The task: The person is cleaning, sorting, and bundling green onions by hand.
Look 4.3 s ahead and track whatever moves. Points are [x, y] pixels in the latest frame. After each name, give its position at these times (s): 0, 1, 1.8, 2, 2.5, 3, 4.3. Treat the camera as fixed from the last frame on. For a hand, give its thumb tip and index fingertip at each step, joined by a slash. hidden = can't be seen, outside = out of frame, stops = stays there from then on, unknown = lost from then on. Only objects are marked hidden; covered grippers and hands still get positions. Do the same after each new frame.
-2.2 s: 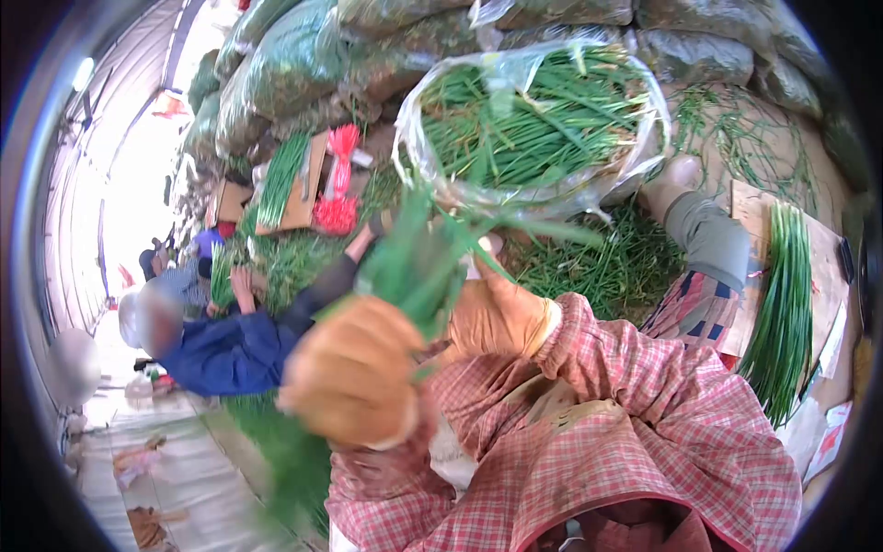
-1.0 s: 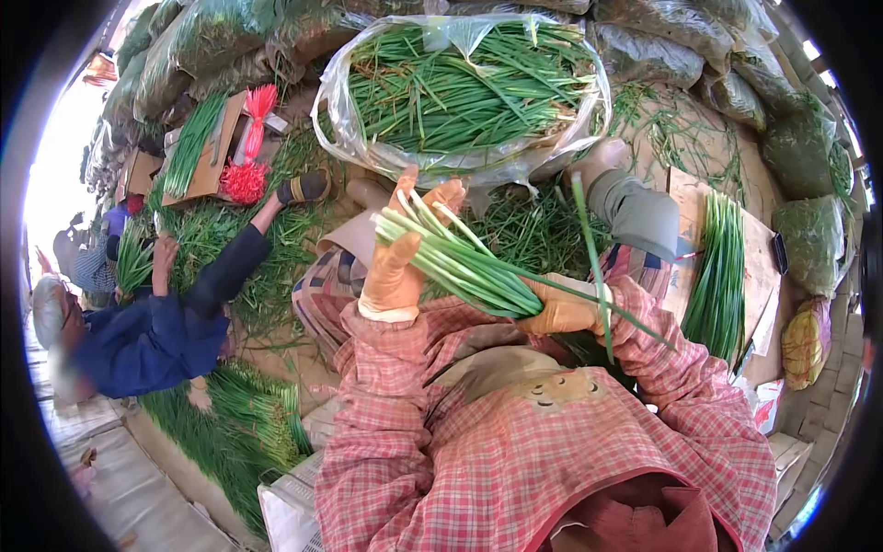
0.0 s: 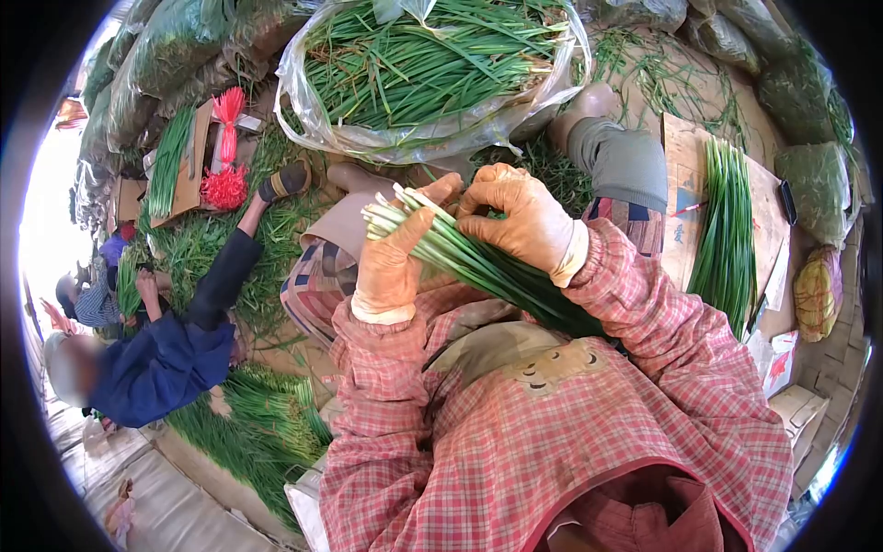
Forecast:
bunch of trimmed green onions: [476, 262] [346, 115] [456, 133] [482, 137] [418, 144] [407, 186] [383, 239]
left hand: [431, 211]/[441, 187] [260, 196]/[266, 178] [463, 336]/[460, 292] [337, 308]/[306, 284] [441, 213]/[455, 189] [387, 150]/[388, 136] [320, 214]/[325, 204]
right hand: [467, 229]/[469, 219] [527, 89]/[509, 59] [460, 216]/[432, 190] [470, 166]/[452, 153] [421, 193]/[401, 165] [449, 174]/[434, 155] [492, 239]/[477, 213]

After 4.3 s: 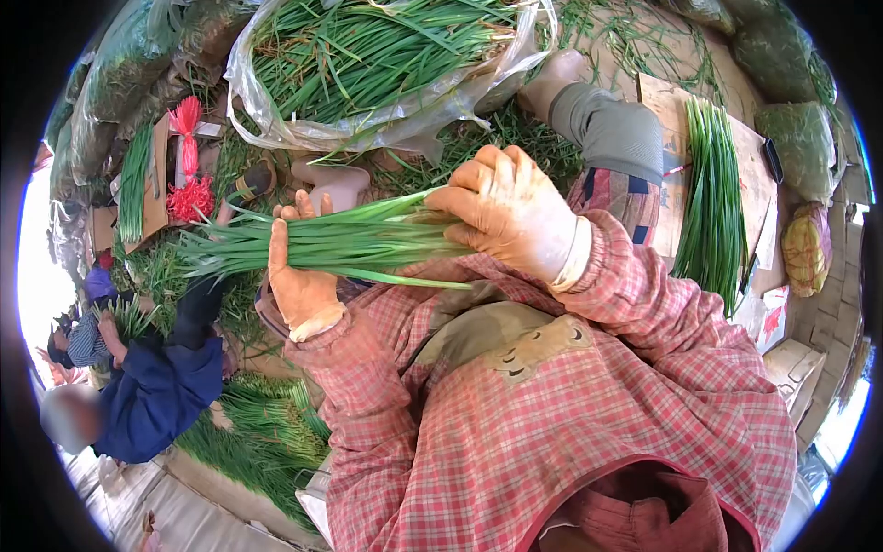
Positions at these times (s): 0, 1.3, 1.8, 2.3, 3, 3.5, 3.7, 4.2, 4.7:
bunch of trimmed green onions: [345, 241] [383, 267] [373, 275] [388, 287] [366, 264] [330, 185] [310, 51] [384, 100] [346, 111]
left hand: [277, 222]/[282, 210] [331, 243]/[337, 236] [307, 255]/[312, 246] [322, 268]/[321, 248] [316, 242]/[320, 228] [303, 138]/[311, 128] [264, 68]/[316, 43] [457, 177]/[477, 159] [439, 244]/[437, 220]
right hand: [464, 227]/[443, 202] [596, 148]/[604, 129] [502, 249]/[482, 225] [448, 246]/[450, 237] [450, 303]/[423, 242] [419, 290]/[395, 285] [396, 192]/[380, 191] [438, 215]/[439, 223] [454, 296]/[456, 278]

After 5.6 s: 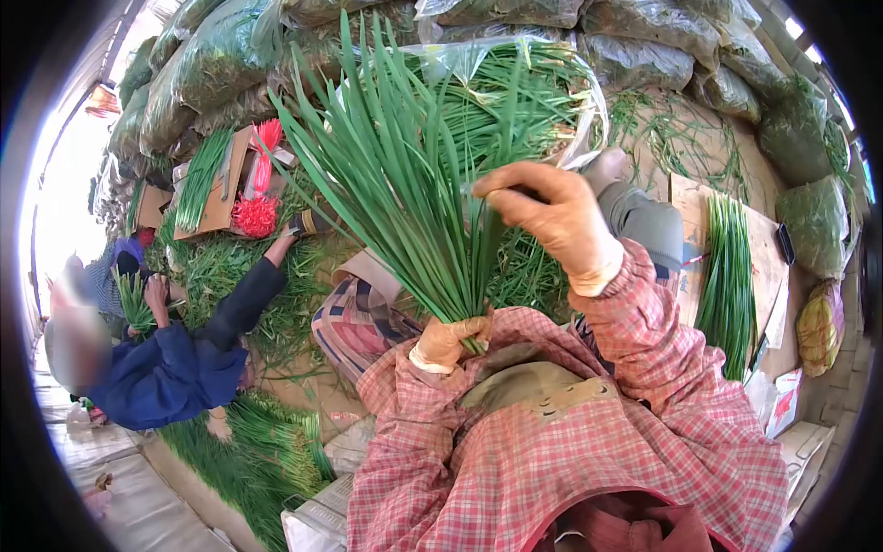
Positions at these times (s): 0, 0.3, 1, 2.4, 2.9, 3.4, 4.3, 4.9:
bunch of trimmed green onions: [411, 207] [409, 211] [356, 252] [766, 325] [732, 246] [720, 252] hidden hidden
left hand: [480, 323]/[483, 304] [479, 326]/[485, 309] [434, 298]/[435, 289] [732, 242]/[738, 221] [685, 242]/[683, 243] [678, 249]/[678, 237] [655, 156]/[651, 148] [341, 80]/[332, 77]
right hand: [498, 200]/[486, 188] [453, 232]/[459, 227] [573, 242]/[574, 203] [760, 347]/[772, 324] [716, 260]/[743, 240] [706, 267]/[739, 246] [723, 240]/[733, 198] [398, 83]/[399, 56]

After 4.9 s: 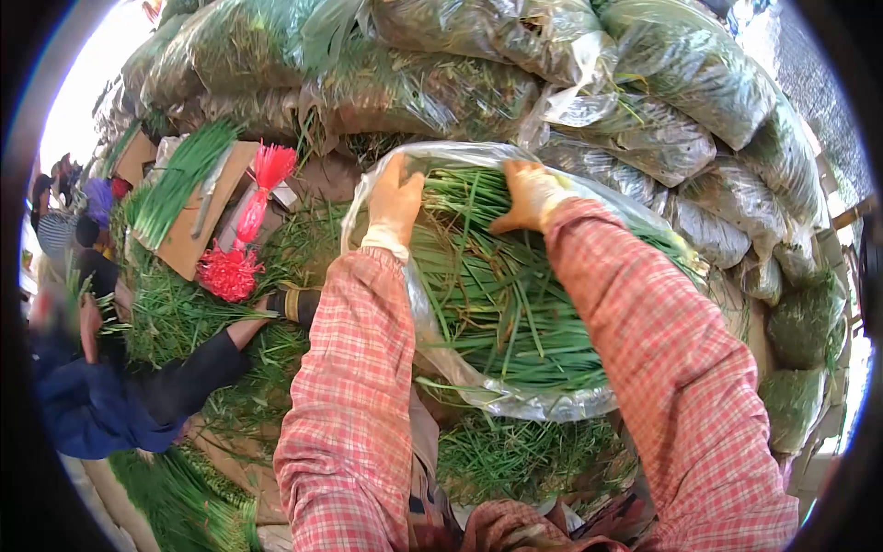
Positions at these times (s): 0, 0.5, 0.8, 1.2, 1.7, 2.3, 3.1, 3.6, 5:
thick bunch of leafy green onions: [490, 197] [506, 196] [498, 196] [520, 193] [593, 294] [637, 397] [615, 479] [674, 535] hidden
left hand: [416, 172]/[401, 154] [401, 163]/[391, 145] [400, 165]/[396, 154] [388, 159]/[394, 153] [408, 280]/[427, 301] [596, 473]/[634, 456] outside/[540, 543] unknown
right hand: [495, 218]/[510, 171] [524, 230]/[532, 182] [518, 222]/[510, 176] [539, 212]/[525, 183] [610, 313]/[591, 268] [644, 410]/[617, 411] outside/[581, 519] outside unknown

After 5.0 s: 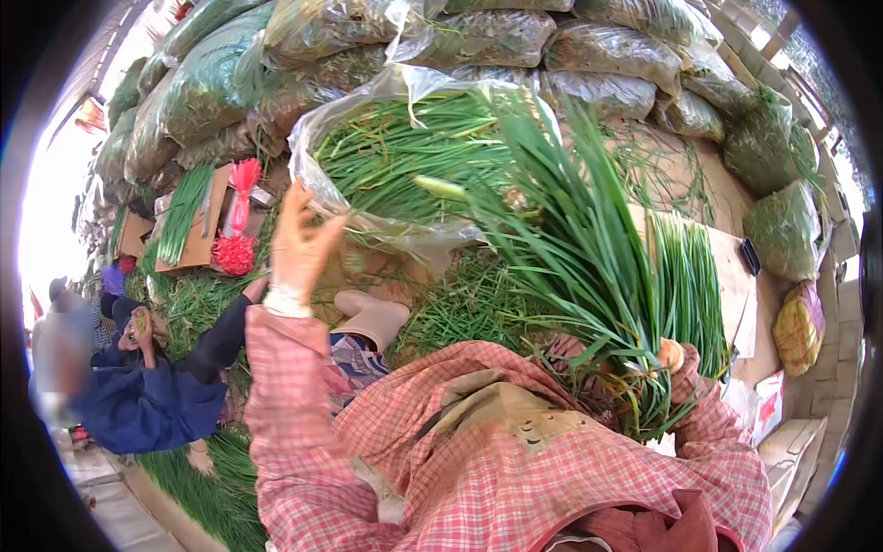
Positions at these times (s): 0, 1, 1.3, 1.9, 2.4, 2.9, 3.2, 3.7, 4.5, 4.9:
thick bunch of leafy green onions: hidden hidden [578, 271] [562, 275] [547, 302] [528, 281] [475, 283] [454, 298] [439, 253] [323, 338]
left hand: [344, 223]/[303, 182] [469, 223]/[461, 211] [517, 257]/[521, 231] [499, 250]/[493, 240] [258, 161]/[249, 149] [519, 325]/[528, 278] [430, 261]/[454, 198] [391, 217]/[416, 232] [415, 190]/[421, 204] [218, 304]/[256, 308]

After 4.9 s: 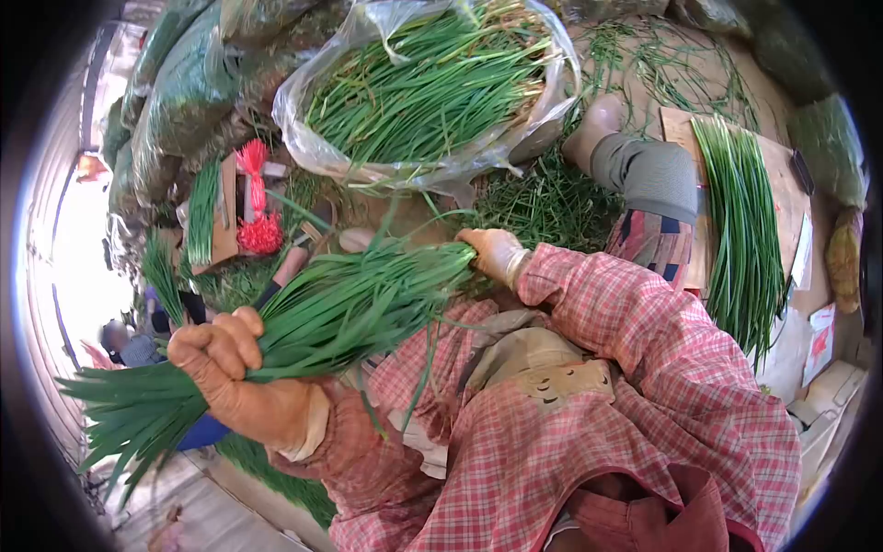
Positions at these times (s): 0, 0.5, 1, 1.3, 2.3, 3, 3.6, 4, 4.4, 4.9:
thick bunch of leafy green onions: [317, 324] [296, 368] [312, 319] [340, 312] [343, 341] [374, 341] [356, 343] [355, 344] [376, 338] [388, 343]
left hand: [176, 349]/[204, 344] [153, 429]/[176, 448] [154, 315]/[170, 318] [263, 380]/[267, 380] [291, 422]/[295, 412] [305, 424]/[309, 419] [300, 420]/[307, 416] [297, 410]/[305, 403] [291, 409]/[297, 407] [300, 407]/[307, 401]
right hand: [466, 255]/[461, 241] [541, 216]/[544, 209] [285, 275]/[293, 298] [446, 229]/[430, 252] [373, 293]/[375, 246] [507, 107]/[514, 126] [427, 305]/[433, 301] [474, 223]/[495, 249] [518, 200]/[511, 167] [464, 238]/[474, 234]

